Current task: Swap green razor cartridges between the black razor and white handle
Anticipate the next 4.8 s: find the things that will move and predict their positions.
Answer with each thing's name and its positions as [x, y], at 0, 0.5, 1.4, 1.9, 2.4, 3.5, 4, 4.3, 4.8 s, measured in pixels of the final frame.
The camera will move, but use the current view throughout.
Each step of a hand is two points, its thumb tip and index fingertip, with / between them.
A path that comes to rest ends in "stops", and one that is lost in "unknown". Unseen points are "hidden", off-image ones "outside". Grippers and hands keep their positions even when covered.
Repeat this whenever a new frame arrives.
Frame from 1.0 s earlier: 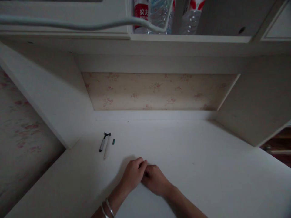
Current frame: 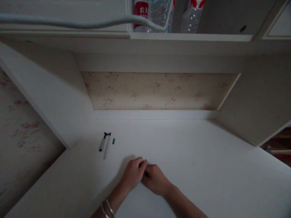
black and silver razor handle: [103, 143] [103, 143] [103, 141] [109, 139] [148, 157] [154, 172] stops
green razor cartridge: [106, 133] [106, 133] [106, 134] [110, 129] [151, 140] [146, 153] stops
left hand: [146, 160]/[144, 169] [146, 160]/[144, 170] [106, 142]/[102, 143] [109, 138]/[111, 142] [147, 152]/[151, 158] [143, 154]/[149, 153] [143, 156]/[148, 153] stops
right hand: [143, 176]/[139, 179] [143, 176]/[139, 179] [141, 176]/[139, 182] [141, 173]/[138, 178] [154, 149]/[150, 152] [152, 156]/[146, 163] [152, 157]/[147, 166] [151, 157]/[149, 168] [152, 157]/[150, 169]

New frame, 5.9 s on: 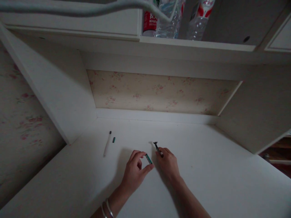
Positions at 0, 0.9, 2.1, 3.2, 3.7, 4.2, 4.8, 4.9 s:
black and silver razor handle: [159, 151] [156, 153] [154, 151] [154, 151] [154, 151] [154, 149] stops
green razor cartridge: [149, 159] [149, 159] [149, 161] [154, 166] [148, 157] [149, 158] [146, 155] [143, 154]
left hand: [152, 165]/[147, 155] [152, 165]/[148, 156] [151, 166]/[148, 156] [150, 165]/[153, 164] [143, 158]/[146, 156] [145, 159]/[147, 158] [140, 157]/[143, 154] [137, 156]/[141, 152]
right hand: [158, 151]/[156, 149] [157, 151]/[155, 149] [150, 157]/[150, 163] [153, 162]/[154, 167] [156, 154]/[155, 157] [154, 155]/[154, 158] [139, 159]/[137, 160] unknown

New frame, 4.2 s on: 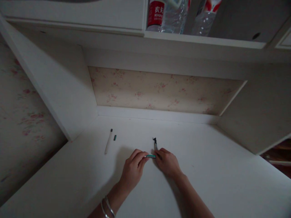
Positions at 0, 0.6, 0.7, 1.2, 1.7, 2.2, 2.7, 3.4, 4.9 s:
green razor cartridge: [151, 156] [148, 153] [145, 152] [137, 146] [134, 144] stops
white toothbrush: [108, 142] [108, 142] [108, 142] [115, 138] [124, 135] [137, 159] [146, 153] [141, 155] [137, 158]
left hand: [147, 158]/[149, 156] [142, 155]/[145, 152] [138, 154]/[143, 151] [132, 148]/[134, 145] stops
right hand: [156, 154]/[155, 157] [141, 157]/[138, 158] unknown

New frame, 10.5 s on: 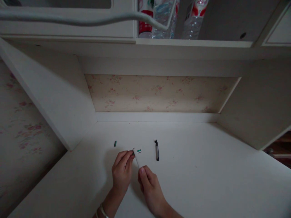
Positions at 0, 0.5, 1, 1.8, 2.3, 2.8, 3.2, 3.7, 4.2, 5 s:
white toothbrush: [139, 167] [141, 164] [142, 163] [138, 166] [145, 160] [140, 165] [138, 168] [142, 163] [140, 166] [140, 167]
right hand: [141, 168]/[141, 180] [142, 166]/[141, 179] [144, 165]/[143, 177] [141, 167]/[141, 179] [146, 163]/[144, 174] [142, 167]/[142, 179] [141, 167]/[141, 180] [143, 165]/[144, 178] [141, 167]/[141, 179] [141, 167]/[141, 179]

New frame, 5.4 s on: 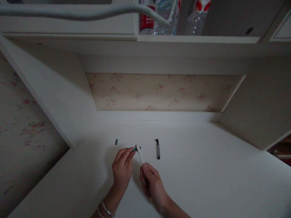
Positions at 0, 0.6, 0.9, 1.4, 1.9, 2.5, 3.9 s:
white toothbrush: [142, 163] [143, 161] [145, 159] [141, 163] [142, 163] [138, 165] [198, 148]
right hand: [142, 162]/[143, 176] [144, 162]/[144, 174] [145, 160]/[145, 173] [143, 163]/[143, 176] [143, 163]/[143, 176] [142, 164]/[141, 177] [200, 150]/[198, 150]

